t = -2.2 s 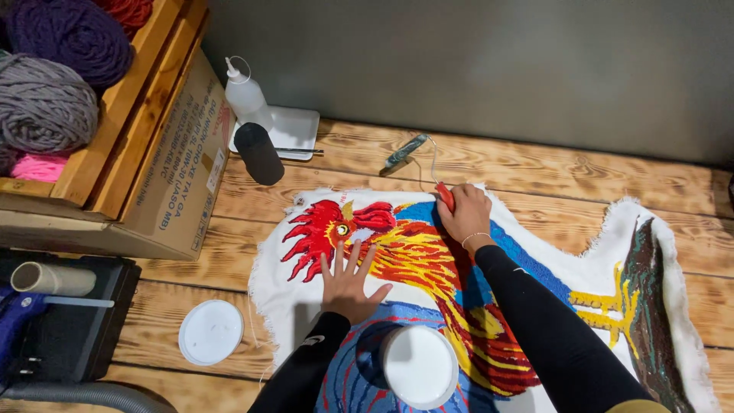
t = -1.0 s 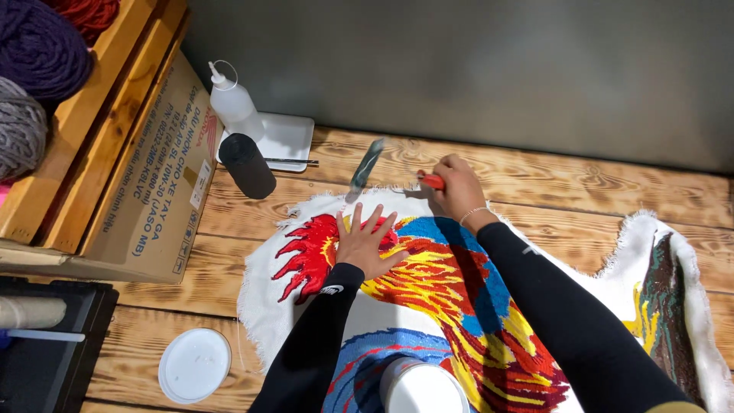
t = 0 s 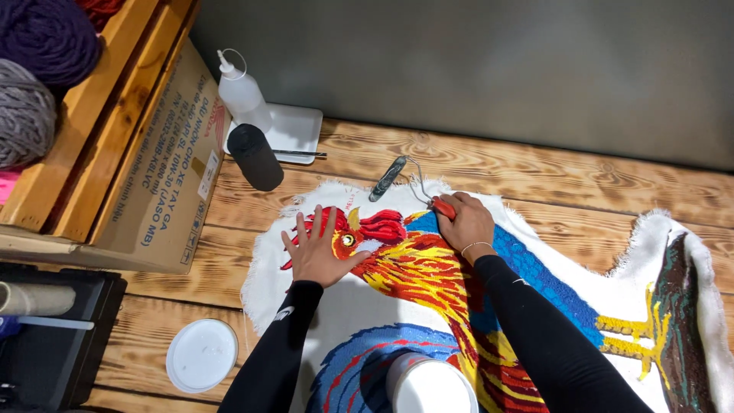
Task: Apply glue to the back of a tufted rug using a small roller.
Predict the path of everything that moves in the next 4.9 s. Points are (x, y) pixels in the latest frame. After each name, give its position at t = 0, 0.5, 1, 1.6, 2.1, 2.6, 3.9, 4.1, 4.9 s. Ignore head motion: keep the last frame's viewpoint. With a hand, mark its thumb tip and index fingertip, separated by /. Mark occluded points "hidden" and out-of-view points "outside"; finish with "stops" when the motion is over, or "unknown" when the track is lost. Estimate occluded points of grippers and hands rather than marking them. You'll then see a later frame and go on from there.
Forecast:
small roller with red handle: (419, 192) (460, 173) (510, 304) (545, 352) outside outside outside outside outside
white glue tub: (432, 387) (432, 387) (432, 387) (432, 387) (432, 387) (423, 398) outside outside outside
left hand: (369, 258)/(331, 209) (363, 250)/(330, 207) (377, 372)/(367, 332) outside outside outside/(374, 366) outside/(377, 392) outside/(366, 400) outside
right hand: (439, 209)/(442, 197) (460, 203)/(466, 194) (498, 342)/(498, 316) (525, 379)/(523, 355) outside outside outside outside outside

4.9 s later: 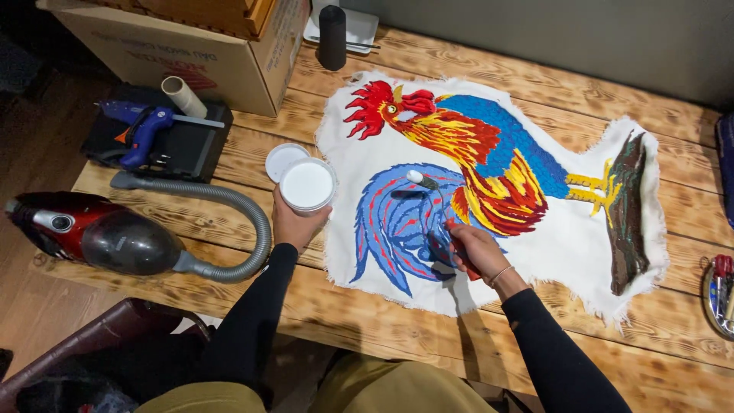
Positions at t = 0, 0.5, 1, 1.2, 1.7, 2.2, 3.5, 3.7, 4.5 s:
small roller with red handle: (446, 216) (423, 210) (407, 219) (402, 229) (399, 243) (398, 253) (398, 282) (392, 284) (398, 277)
white glue tub: (307, 188) (289, 188) stops
left hand: (330, 209)/(287, 178) (316, 205)/(265, 181) (360, 244)/(349, 221) (360, 252)/(345, 222) (359, 286)/(338, 224) (357, 291)/(335, 226) (341, 284)/(337, 242) stops
right hand: (456, 229)/(450, 238) (428, 227)/(421, 229) (411, 239)/(412, 231) (409, 249)/(410, 237) (408, 263)/(409, 250) (405, 278)/(406, 264) (414, 310)/(413, 288) (410, 314)/(410, 290) (416, 308)/(417, 282)

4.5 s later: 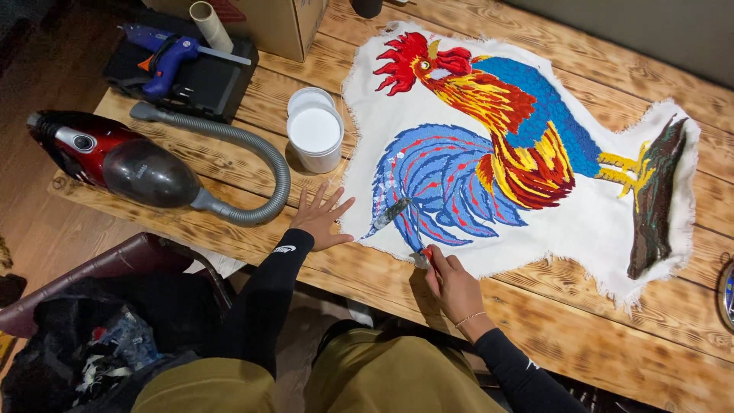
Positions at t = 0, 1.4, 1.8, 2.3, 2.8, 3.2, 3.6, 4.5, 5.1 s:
small roller with red handle: (415, 237) (418, 220) (407, 207) (407, 222) (415, 246) (411, 234) (409, 231) (402, 227) (402, 221)
right hand: (430, 270)/(434, 245) (422, 246)/(424, 232) (410, 234)/(413, 219) (410, 249)/(415, 233) (423, 276)/(425, 258) (428, 263)/(428, 242) (435, 257)/(430, 236) (427, 250)/(421, 231) (433, 242)/(421, 222)

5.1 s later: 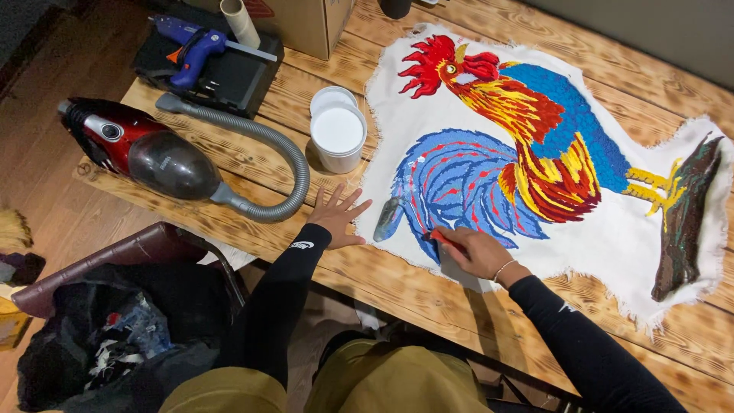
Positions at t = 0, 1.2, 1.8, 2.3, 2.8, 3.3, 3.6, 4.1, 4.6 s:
small roller with red handle: (419, 226) (420, 241) (420, 249) (413, 227) (417, 222) (416, 219) (414, 216) (416, 214) (424, 194)
right hand: (448, 249)/(438, 228) (453, 255)/(435, 229) (451, 264)/(433, 240) (443, 247)/(430, 224) (446, 239)/(437, 220) (441, 231)/(432, 219) (442, 232)/(433, 219) (441, 230)/(433, 217) (451, 208)/(444, 197)

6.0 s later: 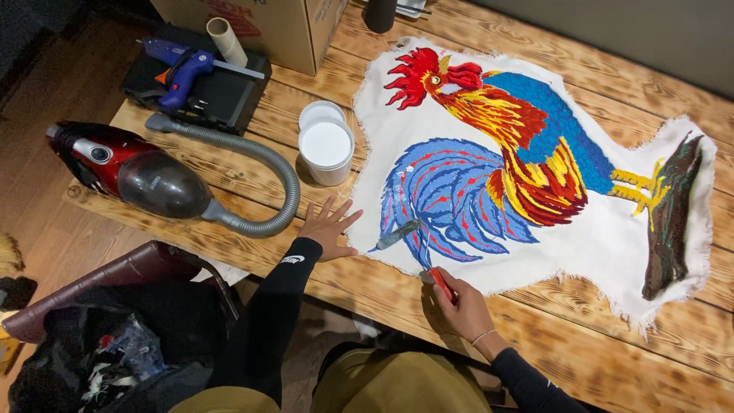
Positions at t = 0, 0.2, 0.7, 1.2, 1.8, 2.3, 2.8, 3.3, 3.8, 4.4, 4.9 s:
small roller with red handle: (423, 258) (423, 244) (425, 252) (426, 256) (424, 245) (431, 252) (426, 254) (422, 250) (413, 154) (367, 146) (373, 153)
left hand: (356, 256)/(361, 212) (355, 255)/(360, 212) (355, 255)/(360, 212) (356, 256)/(361, 212) (355, 255)/(360, 212) (356, 256)/(360, 211) (355, 255)/(361, 211) (355, 254)/(360, 211) (354, 253)/(359, 211) (353, 233)/(356, 208) (353, 228)/(354, 206)
right hand: (436, 288)/(438, 267) (432, 275)/(436, 256) (436, 281)/(438, 265) (441, 286)/(443, 268) (437, 274)/(440, 254) (444, 281)/(446, 263) (436, 285)/(438, 269) (433, 278)/(434, 262) (422, 186)/(420, 167) (389, 176)/(385, 150) (397, 169)/(393, 180)

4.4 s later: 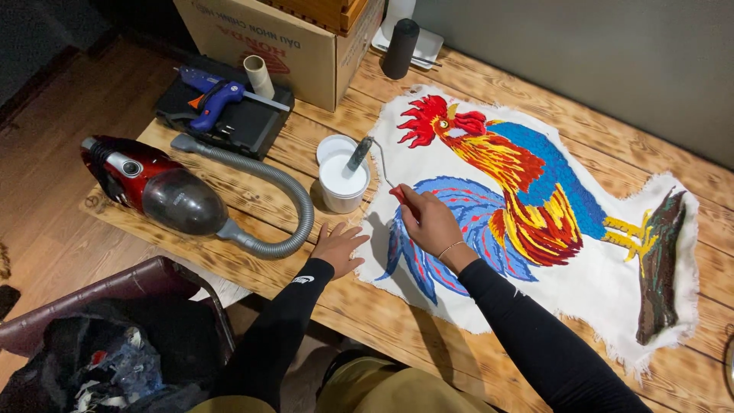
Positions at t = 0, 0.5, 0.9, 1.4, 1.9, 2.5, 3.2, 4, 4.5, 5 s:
small roller with red handle: (385, 179) (390, 186) (393, 189) (457, 238) (440, 231) (443, 218) (456, 212) (447, 255) (453, 280) (452, 276)
left hand: (361, 261)/(366, 237) (362, 256)/(364, 235) (362, 255)/(364, 234) (369, 249)/(374, 222) (367, 251)/(373, 226) (367, 250)/(373, 226) (366, 253)/(376, 219) (368, 255)/(376, 220) (368, 254)/(374, 225) (365, 255)/(371, 229)
right hand: (404, 208)/(402, 184) (411, 202)/(406, 212) (420, 200)/(395, 202) (478, 253)/(472, 268) (447, 257)/(449, 244) (449, 241)/(449, 235) (457, 232)/(460, 225) (457, 282)/(458, 270) (468, 311)/(467, 297) (464, 306)/(465, 290)

